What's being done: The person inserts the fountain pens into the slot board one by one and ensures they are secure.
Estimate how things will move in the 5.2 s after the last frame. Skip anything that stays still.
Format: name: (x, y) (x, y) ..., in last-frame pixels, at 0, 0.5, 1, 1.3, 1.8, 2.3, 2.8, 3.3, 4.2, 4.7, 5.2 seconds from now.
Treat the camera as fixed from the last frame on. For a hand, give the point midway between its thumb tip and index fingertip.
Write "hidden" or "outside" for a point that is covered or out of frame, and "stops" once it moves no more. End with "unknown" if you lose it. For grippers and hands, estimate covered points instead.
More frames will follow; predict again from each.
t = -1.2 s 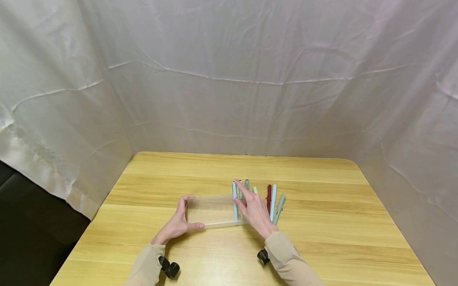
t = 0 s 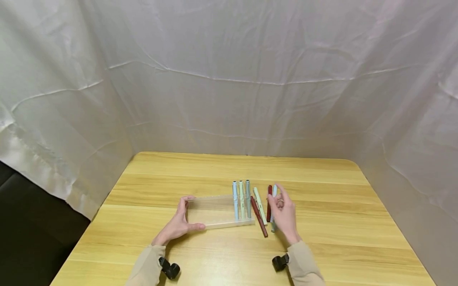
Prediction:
gray-green fountain pen: (274, 226) (274, 226) (280, 215) (280, 218) (284, 221) (286, 221) (287, 218) (286, 218) (279, 212) (269, 207) (257, 206)
right hand: (272, 190) (288, 198) (286, 201) (284, 203) (284, 204) (285, 202) (289, 201) (289, 202) (288, 198) (275, 193) (262, 192)

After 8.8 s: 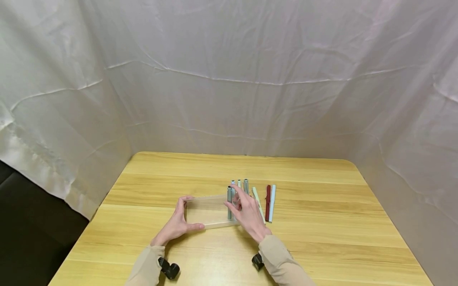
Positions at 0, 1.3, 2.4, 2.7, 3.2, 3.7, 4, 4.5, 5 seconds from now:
light blue fountain pen: (272, 203) (272, 203) (272, 203) (272, 203) (272, 203) (272, 206) (274, 212) (275, 216) (276, 217)
right hand: (229, 195) (227, 190) (233, 190) (266, 188) (277, 194) (276, 197) (276, 200) (276, 202) (277, 206)

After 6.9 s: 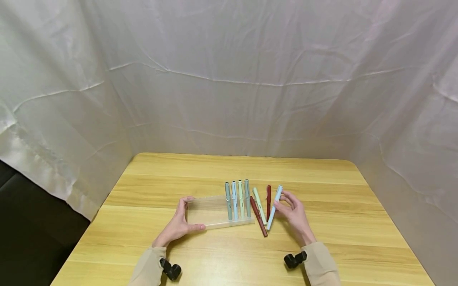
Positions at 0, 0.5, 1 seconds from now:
light blue fountain pen: (274, 208) (262, 204) (248, 200)
right hand: (277, 197) (267, 193) (254, 191)

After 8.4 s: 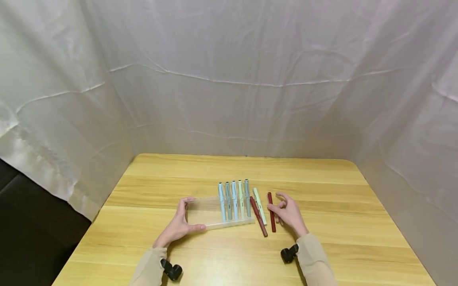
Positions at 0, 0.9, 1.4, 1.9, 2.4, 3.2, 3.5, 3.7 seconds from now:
dark red fountain pen: (272, 212) (274, 217) (274, 218) (273, 218) (271, 213) (263, 203) (257, 199) (253, 196)
right hand: (274, 200) (273, 203) (273, 204) (273, 203) (273, 199) (266, 189) (262, 185) (258, 184)

